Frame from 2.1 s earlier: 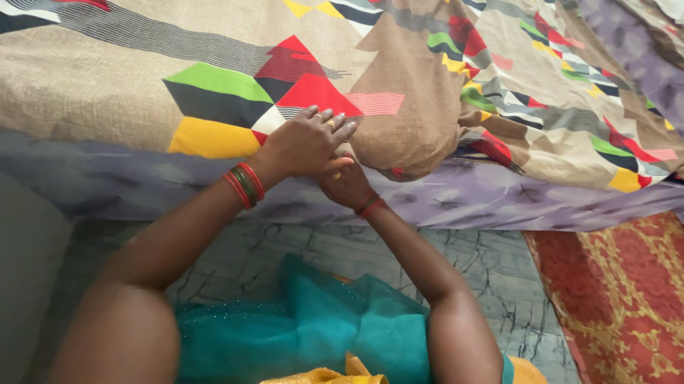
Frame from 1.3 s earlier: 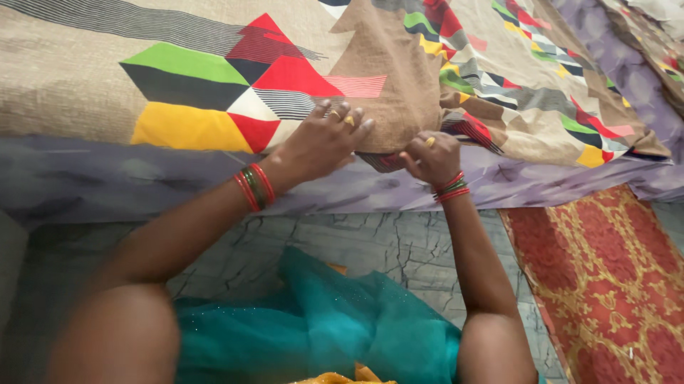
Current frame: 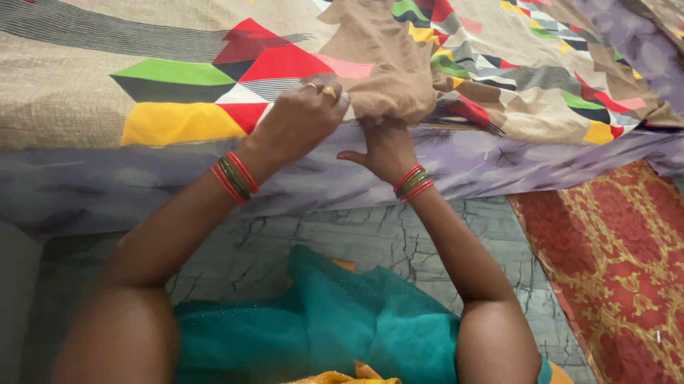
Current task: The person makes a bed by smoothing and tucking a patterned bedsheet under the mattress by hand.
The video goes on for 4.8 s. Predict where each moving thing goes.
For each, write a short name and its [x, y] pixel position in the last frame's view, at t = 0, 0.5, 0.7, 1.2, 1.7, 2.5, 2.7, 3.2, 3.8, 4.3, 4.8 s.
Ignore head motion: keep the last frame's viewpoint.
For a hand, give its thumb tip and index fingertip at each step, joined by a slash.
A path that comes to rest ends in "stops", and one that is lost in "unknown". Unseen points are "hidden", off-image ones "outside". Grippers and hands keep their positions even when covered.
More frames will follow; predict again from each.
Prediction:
beige bedsheet with colorful geometric pattern: [372, 53] [377, 57] [376, 59] [375, 62] [377, 66] [377, 68] [375, 68] [375, 70] [370, 66] [369, 59] [367, 61]
left hand: [327, 112]/[330, 101] [331, 138]/[335, 129] [331, 153]/[338, 133] [335, 165]/[332, 153] [343, 155]/[340, 150] [352, 154]/[349, 143] [355, 156]/[349, 144] [355, 155]/[345, 145] [375, 141]/[368, 127] [370, 105]/[360, 100] [374, 123]/[359, 117]
right hand: [337, 155]/[359, 108] [362, 152]/[379, 134] [372, 150]/[384, 131] [368, 154]/[391, 156] [364, 154]/[384, 157] [372, 154]/[382, 149] [430, 116]/[430, 107] [444, 120]/[443, 119] [429, 129]/[433, 130] [465, 152]/[472, 151] [421, 143]/[437, 134]

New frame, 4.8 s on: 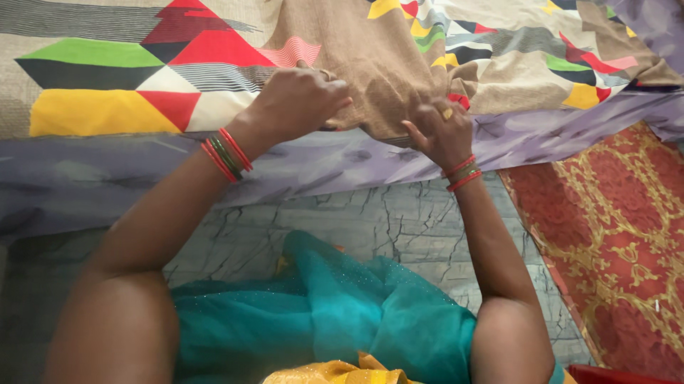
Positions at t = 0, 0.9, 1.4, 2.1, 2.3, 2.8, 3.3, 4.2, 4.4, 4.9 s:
beige bedsheet with colorful geometric pattern: [337, 37] [332, 23] [337, 27] [336, 79] [352, 104] [315, 125] [363, 113] [322, 59] [316, 53] [320, 52]
left hand: [347, 104]/[332, 99] [358, 137]/[354, 80] [342, 164]/[335, 112] [348, 139]/[324, 135] [345, 141]/[323, 138] [312, 152]/[295, 145] [275, 192]/[290, 181] [237, 157]/[250, 153] [237, 159]/[247, 153] [316, 173]/[318, 139]
right hand: [405, 123]/[421, 112] [411, 55]/[411, 45] [408, 79]/[409, 72] [372, 307]/[349, 282] [384, 333]/[357, 315] [372, 284]/[341, 250] [275, 158]/[287, 106] [303, 154]/[291, 152] [332, 157]/[337, 145] [366, 135]/[374, 131]

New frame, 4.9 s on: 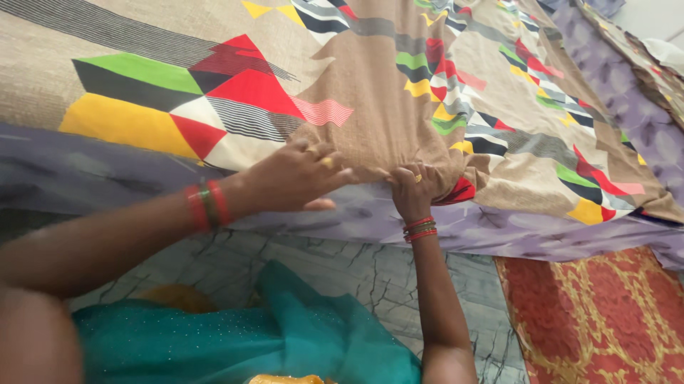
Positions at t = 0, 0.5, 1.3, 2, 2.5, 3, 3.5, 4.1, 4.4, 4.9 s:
beige bedsheet with colorful geometric pattern: [361, 91] [366, 94] [360, 95] [359, 93] [355, 100] [352, 101] [341, 95] [338, 94] [346, 90] [349, 88]
left hand: [332, 203]/[341, 172] [324, 183]/[328, 176] [324, 227]/[339, 205] [285, 202]/[283, 173] [239, 205]/[240, 167] [231, 190]/[224, 155] [215, 162]/[233, 142] [225, 173]/[235, 165] [203, 186]/[201, 178] [193, 153]/[195, 149]
right hand: [387, 174]/[396, 173] [382, 182]/[390, 185] [381, 168]/[382, 148] [352, 180]/[366, 163] [297, 191]/[298, 173] [283, 184]/[305, 159] [288, 187]/[304, 166] [275, 161]/[252, 142] [282, 164]/[256, 154] [270, 174]/[262, 155]

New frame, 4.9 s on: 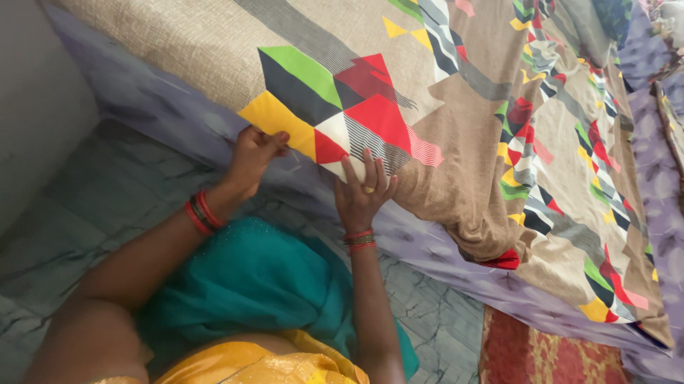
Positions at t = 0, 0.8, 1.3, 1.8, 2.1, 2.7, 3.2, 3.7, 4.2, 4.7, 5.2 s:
left hand: [286, 133]/[287, 129] [288, 139]/[290, 134] [257, 114]/[256, 108] [258, 118]/[257, 113] [237, 101]/[240, 98] [213, 88]/[226, 91] [206, 91]/[221, 86] [111, 30]/[113, 30] [52, 26]/[72, 27] [62, 21]/[73, 29] [196, 72]/[196, 59]
right hand: [341, 177]/[344, 159] [352, 162]/[336, 153] [352, 169]/[335, 157] [321, 144]/[288, 141] [314, 138]/[290, 135] [295, 150]/[270, 151] [223, 106]/[192, 64] [236, 107]/[203, 76] [239, 110]/[197, 85] [237, 109]/[195, 84] [216, 117]/[200, 88]

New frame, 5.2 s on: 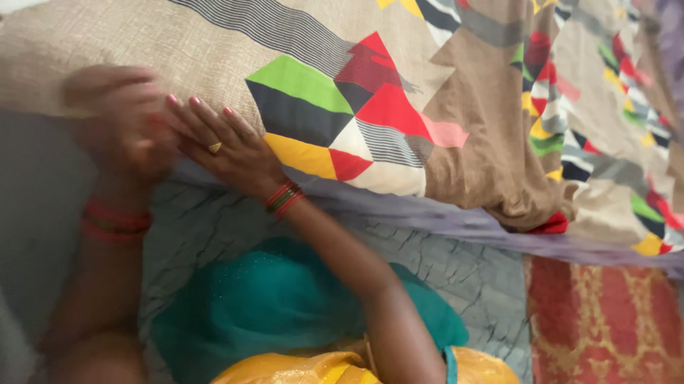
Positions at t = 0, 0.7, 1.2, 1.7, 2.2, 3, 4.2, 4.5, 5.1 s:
beige bedsheet with colorful geometric pattern: [468, 109] [477, 108] [472, 129] [469, 147] [482, 168] [483, 147] [490, 125] stops
left hand: [154, 110]/[150, 94] [208, 150]/[214, 113] [351, 203]/[368, 155] [351, 172]/[371, 152] [347, 166]/[362, 159] [461, 181]/[495, 154] [513, 182]/[536, 167] [513, 169]/[526, 161] [513, 184]/[520, 176]
right hand: [195, 144]/[167, 119] [362, 170]/[359, 138] [354, 167]/[353, 149] [364, 181]/[365, 161] [476, 203]/[479, 176] [445, 191]/[467, 166] [532, 194]/[542, 182] [504, 212]/[523, 204] [501, 187]/[514, 172]

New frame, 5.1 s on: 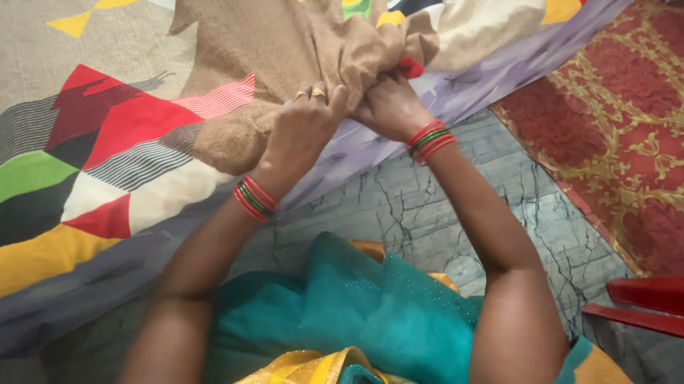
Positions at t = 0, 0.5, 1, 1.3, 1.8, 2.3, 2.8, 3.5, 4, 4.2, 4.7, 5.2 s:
beige bedsheet with colorful geometric pattern: [269, 64] [267, 62] [269, 64] [267, 67] [259, 64] [261, 65] [254, 68] [250, 71] [248, 90] [250, 105] [248, 104] [263, 95]
left hand: [333, 106]/[331, 94] [345, 124]/[330, 102] [331, 124]/[331, 97] [342, 123]/[327, 105] [327, 124]/[325, 119] [334, 118]/[335, 101] [320, 132]/[323, 117] [345, 142]/[339, 124] [320, 129]/[323, 91] [321, 134]/[324, 100] [314, 137]/[317, 101] [318, 168]/[309, 123]
right hand: [344, 110]/[351, 85] [440, 58]/[435, 41] [486, 77]/[494, 77] [441, 80]/[441, 62] [421, 70]/[418, 54] [443, 82]/[444, 74] [368, 121]/[357, 88] [369, 127]/[356, 108] [366, 128]/[360, 99] [359, 137]/[356, 84] [343, 133]/[337, 83] [342, 131]/[327, 120]

